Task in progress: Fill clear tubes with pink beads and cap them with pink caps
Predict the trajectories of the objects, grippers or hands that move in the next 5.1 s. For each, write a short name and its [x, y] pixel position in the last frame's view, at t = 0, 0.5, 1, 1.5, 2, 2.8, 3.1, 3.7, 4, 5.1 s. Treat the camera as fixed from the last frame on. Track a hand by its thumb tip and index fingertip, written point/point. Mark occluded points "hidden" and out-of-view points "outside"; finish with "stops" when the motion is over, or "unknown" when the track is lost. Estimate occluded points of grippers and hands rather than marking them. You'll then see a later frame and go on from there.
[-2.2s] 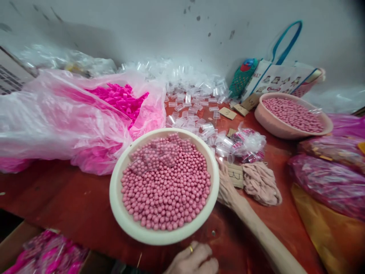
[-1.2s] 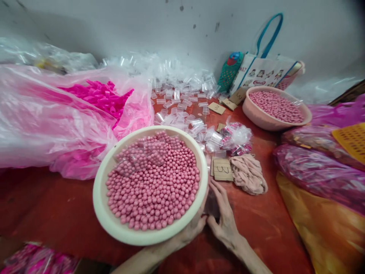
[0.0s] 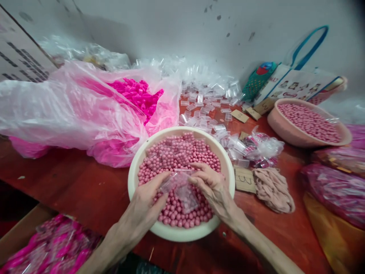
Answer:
clear plastic tube: [185, 180] [187, 170] [197, 164] [200, 166] [196, 167] [200, 171] [199, 169] [199, 159] [199, 154] [197, 152]
clear plastic tube: [173, 183] [176, 186] [184, 185] [188, 181] [191, 183] [189, 181] [188, 180] [193, 180] [191, 180] [170, 176]
left hand: [164, 191]/[172, 174] [157, 188]/[166, 190] [170, 179]/[170, 184] [176, 181]/[188, 179] [180, 177]/[182, 175] [176, 177]/[182, 173] [179, 175]/[181, 174] [181, 177]/[183, 176] [180, 176]/[181, 175] [169, 177]/[169, 181]
right hand: [190, 181]/[188, 185] [189, 173]/[186, 171] [203, 165]/[200, 172] [207, 173]/[198, 175] [196, 175]/[196, 174] [211, 174]/[200, 173] [200, 172]/[200, 178] [199, 164]/[199, 165] [199, 160]/[202, 159] [221, 187]/[202, 172]

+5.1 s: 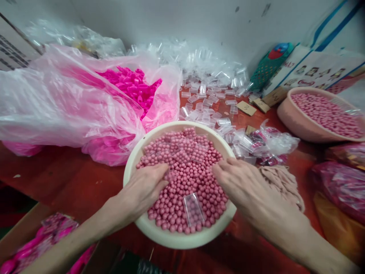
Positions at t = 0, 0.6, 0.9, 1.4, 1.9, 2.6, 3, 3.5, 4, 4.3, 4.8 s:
clear plastic tube: [169, 177] [177, 174] [180, 173] [185, 171] [186, 168] [190, 173] [192, 172] [195, 174] [199, 169] [201, 166] [217, 147]
clear plastic tube: [194, 209] [194, 209] [194, 209] [194, 209] [194, 209] [194, 209] [194, 209] [194, 209] [183, 197] [174, 180] [173, 175]
left hand: [168, 178]/[168, 182] [171, 178]/[172, 185] [179, 180]/[185, 178] [180, 178]/[182, 171] [181, 179]/[182, 171] [180, 178]/[186, 171] [182, 179]/[185, 183] [188, 181]/[190, 182] [190, 180]/[193, 170] [183, 175]/[184, 167] [181, 173]/[183, 166]
right hand: [226, 192]/[204, 175] [217, 193]/[199, 180] [207, 192]/[191, 179] [203, 170]/[210, 176] [200, 157]/[207, 159] unknown

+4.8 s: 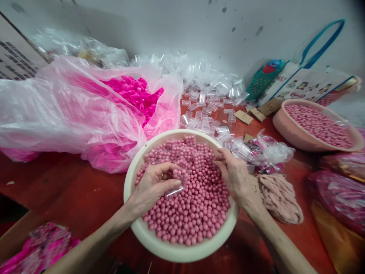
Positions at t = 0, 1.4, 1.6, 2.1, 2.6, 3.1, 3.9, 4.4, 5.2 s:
clear plastic tube: [217, 155] [208, 177] [205, 175] [206, 173] [213, 167] [206, 164] [190, 183] [201, 187] [198, 183]
clear plastic tube: [176, 184] [178, 182] [177, 182] [178, 182] [177, 182] [177, 181] [181, 183] [180, 175] [187, 180]
left hand: [182, 182]/[184, 175] [182, 183]/[182, 174] [181, 183]/[182, 175] [183, 183]/[184, 175] [181, 182]/[183, 175] [182, 183]/[182, 177] [186, 190]/[188, 182] [184, 182]/[189, 180] [188, 186]/[193, 191]
right hand: [218, 161]/[212, 157] [208, 177]/[214, 175] [206, 176]/[217, 178] [202, 181]/[206, 176] [213, 164]/[216, 169] [205, 164]/[200, 160] [188, 191]/[186, 178] [200, 184]/[201, 178] [199, 194]/[195, 176]

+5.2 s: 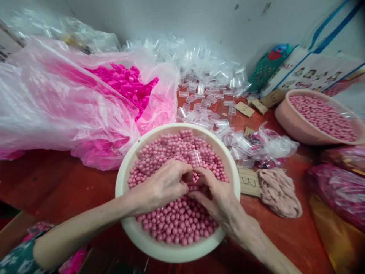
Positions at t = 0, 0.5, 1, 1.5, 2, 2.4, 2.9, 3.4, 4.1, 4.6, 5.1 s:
clear plastic tube: [195, 181] [215, 159] [216, 162] stops
clear plastic tube: [184, 178] [170, 186] [172, 197] [178, 193] [185, 190] [182, 189] [182, 189] [187, 203] [176, 178] [162, 167] [160, 171]
left hand: [184, 184]/[190, 189] [170, 189]/[170, 184] [178, 201]/[183, 192] [161, 206]/[172, 190] [181, 204]/[188, 183] [185, 193]/[187, 194] [183, 199]/[184, 196] [182, 212]/[180, 216] [168, 187]/[172, 177] [145, 188]/[149, 193] [142, 192]/[153, 187]
right hand: [196, 192]/[192, 174] [220, 161]/[216, 158] [190, 207]/[183, 201] [206, 207]/[189, 196] [187, 195]/[188, 195] [186, 199]/[185, 182] [187, 197]/[182, 180] [188, 223]/[190, 212] [178, 181]/[176, 179] [169, 176]/[169, 179] [184, 196]/[183, 195]

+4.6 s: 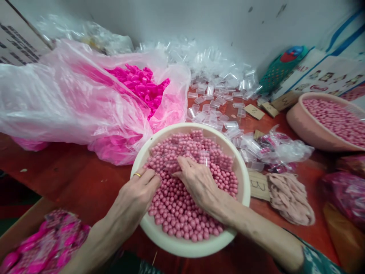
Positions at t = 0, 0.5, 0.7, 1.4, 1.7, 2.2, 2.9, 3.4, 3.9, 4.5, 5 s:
clear plastic tube: hidden hidden hidden hidden hidden hidden [249, 132] [243, 127] [210, 123] [174, 188] [171, 193]
clear plastic tube: hidden hidden hidden hidden hidden hidden [247, 143] [249, 135] [248, 172] [215, 181] [208, 188]
left hand: [157, 183]/[160, 188] [155, 186]/[164, 183] [152, 187]/[157, 187] [160, 177]/[167, 172] [154, 182]/[160, 176] [168, 198]/[175, 198] [248, 133]/[244, 140] [244, 131]/[240, 134] [220, 125]/[218, 127] [179, 192]/[178, 181] [172, 195]/[175, 196]
right hand: [180, 173]/[180, 176] [194, 193]/[193, 193] [175, 230]/[164, 218] [191, 216]/[188, 213] [180, 227]/[175, 224] [217, 179]/[210, 179] [241, 155]/[245, 136] [244, 141]/[244, 142] [244, 176]/[245, 180] [213, 191]/[211, 174] [209, 191]/[210, 190]

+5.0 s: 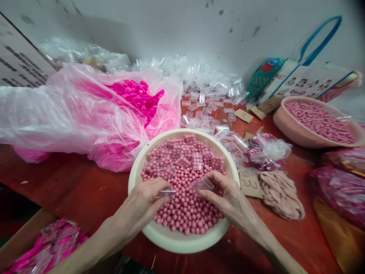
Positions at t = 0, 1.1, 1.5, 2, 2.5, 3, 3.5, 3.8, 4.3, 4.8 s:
clear plastic tube: [167, 194] [176, 191] [179, 190] [187, 188] [184, 196] [174, 200] [179, 188] [182, 182] [184, 187] [182, 191]
left hand: [167, 195]/[171, 196] [158, 204]/[177, 196] [164, 200]/[173, 200] [182, 192]/[182, 199] [178, 192]/[185, 195] [172, 204]/[171, 194] [178, 187]/[182, 192] [181, 184]/[180, 191] [182, 190]/[185, 185] [191, 205]/[188, 190]
right hand: [201, 189]/[203, 189] [211, 187]/[209, 192] [207, 187]/[205, 194] [209, 185]/[205, 190] [205, 184]/[204, 186] [208, 184]/[206, 188] [205, 186]/[199, 192] [203, 186]/[203, 190] [197, 194]/[197, 185] [194, 202]/[192, 186]

